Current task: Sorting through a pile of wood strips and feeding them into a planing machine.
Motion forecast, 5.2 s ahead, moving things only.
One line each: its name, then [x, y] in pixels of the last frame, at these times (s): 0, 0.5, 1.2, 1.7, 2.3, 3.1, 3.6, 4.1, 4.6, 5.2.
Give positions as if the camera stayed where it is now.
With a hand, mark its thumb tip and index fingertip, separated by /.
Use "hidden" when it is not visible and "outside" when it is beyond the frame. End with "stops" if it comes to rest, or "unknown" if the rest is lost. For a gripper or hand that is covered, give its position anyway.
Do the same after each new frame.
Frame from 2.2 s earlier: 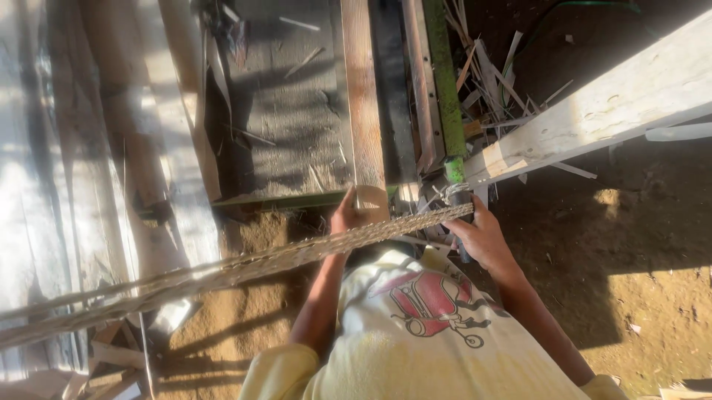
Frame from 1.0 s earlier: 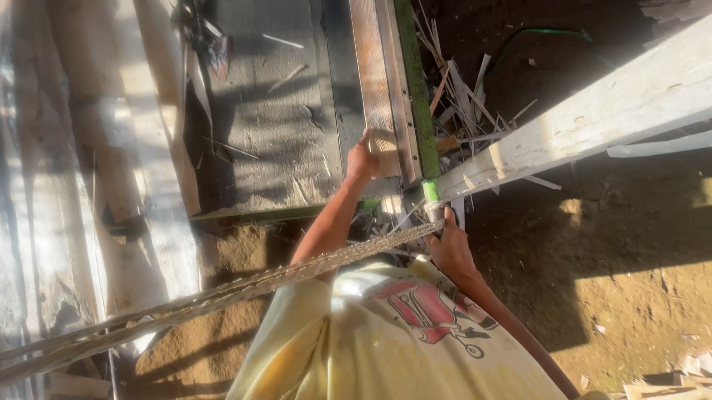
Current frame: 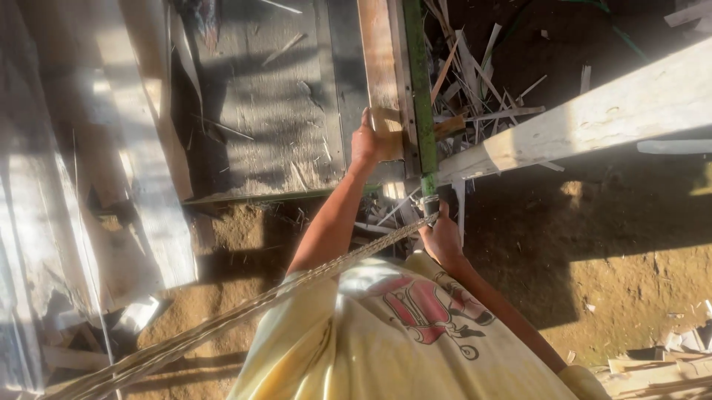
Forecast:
narrow reddish wood strip: [380, 69] [358, 98] [320, 102] [107, 228] hidden hidden hidden hidden hidden hidden
green cutter lever with blade: [418, 94] [418, 103] [410, 26] [410, 26] [410, 26] [410, 26] [410, 26] hidden hidden hidden
left hand: [373, 114]/[376, 125] [365, 189]/[357, 170] [345, 251]/[349, 242] [225, 360]/[226, 340] outside [109, 283]/[68, 268] [122, 280]/[91, 258] [77, 286]/[37, 278] [94, 285]/[56, 275] [44, 280]/[48, 256]
right hand: [422, 220]/[442, 197] [429, 228]/[448, 200] [362, 271]/[355, 248] [285, 327]/[271, 319] outside [188, 266]/[179, 243] [195, 262]/[217, 242] [189, 251]/[198, 243] [165, 263]/[183, 259] [48, 324]/[66, 307]

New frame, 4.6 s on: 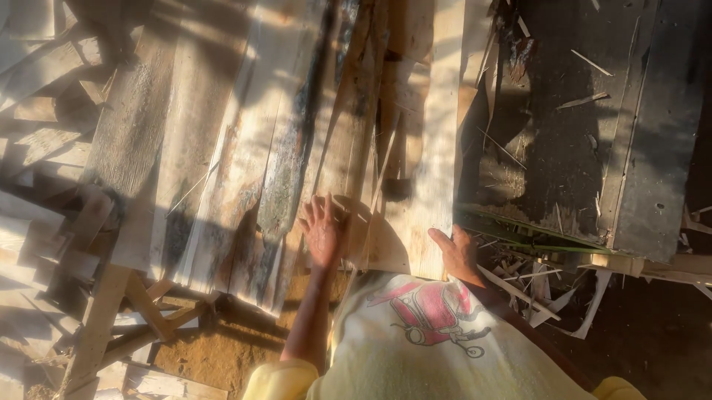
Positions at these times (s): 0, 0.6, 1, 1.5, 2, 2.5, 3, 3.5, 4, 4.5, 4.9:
stack of bark-streaked veneer sheets: [273, 144] [273, 144] [273, 144] [273, 144] [273, 144] [265, 129] [273, 112] [275, 120] [302, 125] [314, 138] [304, 144]
left hand: [352, 217]/[327, 192] [402, 202]/[384, 181] [313, 208]/[286, 193] [294, 216]/[253, 218] [245, 228]/[207, 229] [237, 215]/[206, 208] [234, 222]/[216, 212] [271, 235]/[242, 221] [327, 280]/[327, 261] [289, 249]/[261, 239] [230, 279]/[228, 283]
right hand: [433, 230]/[441, 234] [375, 237]/[384, 230] [439, 237]/[441, 228] [438, 228]/[450, 211] [428, 227]/[440, 203] [415, 227]/[420, 208] [381, 231]/[380, 218] [288, 190]/[305, 158] [329, 169]/[343, 173] [347, 178]/[353, 174] [352, 177]/[359, 166]

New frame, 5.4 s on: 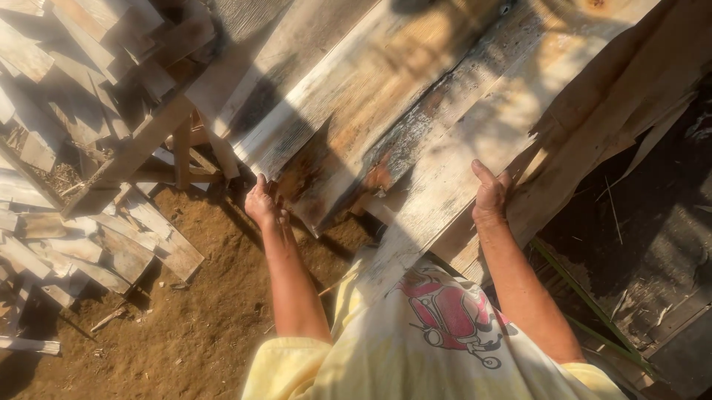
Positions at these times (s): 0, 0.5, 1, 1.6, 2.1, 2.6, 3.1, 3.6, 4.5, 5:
stack of bark-streaked veneer sheets: [439, 106] [443, 87] [477, 91] [647, 130] [621, 149] [632, 177] [592, 159] [592, 148] [630, 159] [632, 82]
left hand: [259, 175]/[265, 180] [254, 171]/[267, 169] [327, 185]/[331, 180] [435, 230]/[448, 221] [495, 283]/[491, 284] [536, 324]/[523, 320] [411, 228]/[407, 232] [424, 226]/[412, 224] [449, 237]/[443, 226] [422, 222]/[430, 210]
right hand: [476, 161]/[489, 163] [467, 157]/[477, 150] [555, 110]/[560, 102] outside outside [548, 320]/[571, 296] [500, 307]/[534, 278] [573, 311]/[602, 321] outside outside

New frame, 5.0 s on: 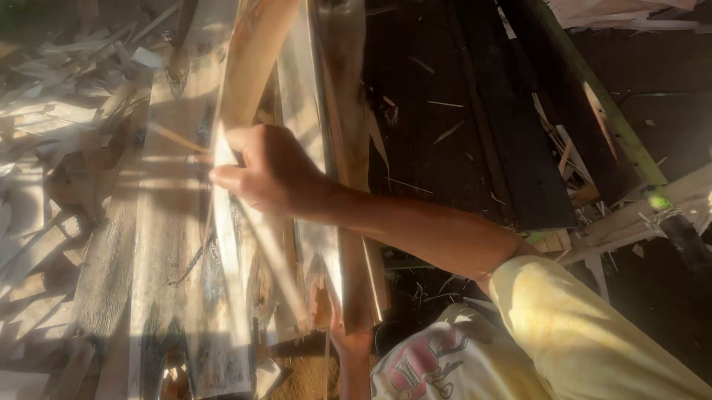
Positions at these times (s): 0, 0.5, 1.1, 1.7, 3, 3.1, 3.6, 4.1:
stack of bark-streaked veneer sheets: [295, 156] [273, 172] [290, 192] [287, 185] [325, 168] [346, 166] [437, 168] [461, 169]
left hand: [337, 309]/[340, 293] [322, 316]/[356, 302] [346, 314]/[367, 310] [284, 310]/[303, 298] [327, 294]/[330, 285] [344, 294]/[345, 287] [475, 318]/[470, 321] [402, 306]/[410, 311]
right hand: [229, 176]/[254, 181] [100, 361]/[92, 335] [367, 236]/[382, 223] [336, 219]/[332, 199] [368, 178]/[365, 149] [404, 173]/[398, 149] [562, 227]/[554, 214] [573, 247]/[565, 239]

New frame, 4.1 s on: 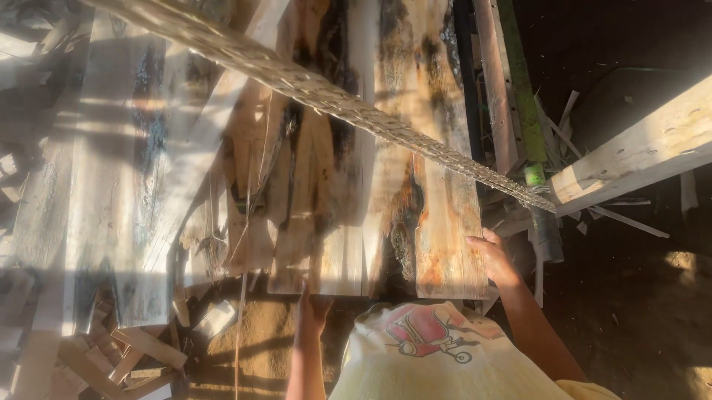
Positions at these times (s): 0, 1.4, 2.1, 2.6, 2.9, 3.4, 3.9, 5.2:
green cutter lever with blade: [512, 106] [524, 111] [522, 98] [517, 91] [513, 91] [512, 89] [506, 104] [494, 122]
stack of bark-streaked veneer sheets: [373, 156] [405, 175] [411, 151] [405, 148] [415, 148] [418, 148] [417, 158] [412, 162]
left hand: [307, 281]/[317, 287] [341, 275]/[337, 261] [366, 229]/[371, 222] [377, 229]/[381, 215] [375, 204]/[386, 197] [380, 209]/[389, 206] [384, 220]/[391, 219] [394, 234]/[391, 221]
right hand: [468, 239]/[466, 231] [543, 229]/[545, 201] [532, 230]/[535, 200] [533, 225]/[537, 190] [528, 223]/[532, 191] [527, 223]/[530, 192] [517, 231]/[524, 196] [504, 252]/[517, 218]

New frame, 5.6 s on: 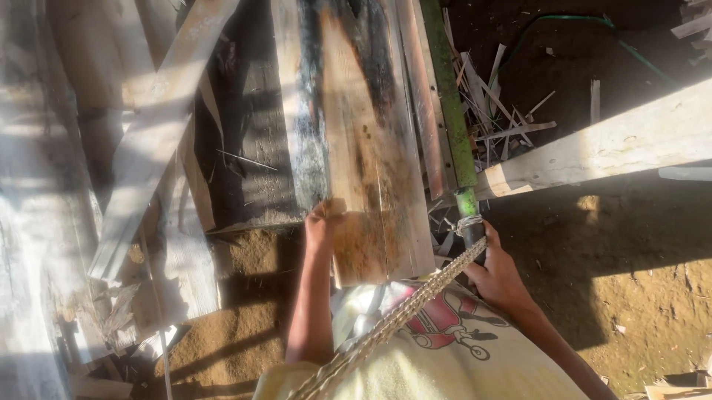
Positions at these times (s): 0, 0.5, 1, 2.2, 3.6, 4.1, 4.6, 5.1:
green cutter lever with blade: [447, 117] [443, 118] [452, 116] [441, 92] stops
stack of bark-streaked veneer sheets: [354, 139] [362, 127] [315, 135] [302, 112] stops
brown-streaked veneer offcut: hidden hidden [439, 228] [417, 201] [434, 109] [419, 97] [432, 96] [417, 73]
left hand: [344, 215]/[338, 201] [349, 184]/[345, 170] [294, 213]/[289, 194] [340, 261]/[324, 237] [333, 208]/[307, 199] [315, 205]/[288, 199] [370, 193]/[353, 175] [309, 209]/[283, 193]
right hand: [465, 260]/[478, 218] [458, 249]/[472, 218] [471, 257]/[479, 224] [400, 225]/[402, 213] [436, 213]/[432, 196] [404, 179]/[409, 165] [409, 186]/[418, 166] [414, 182]/[418, 169]

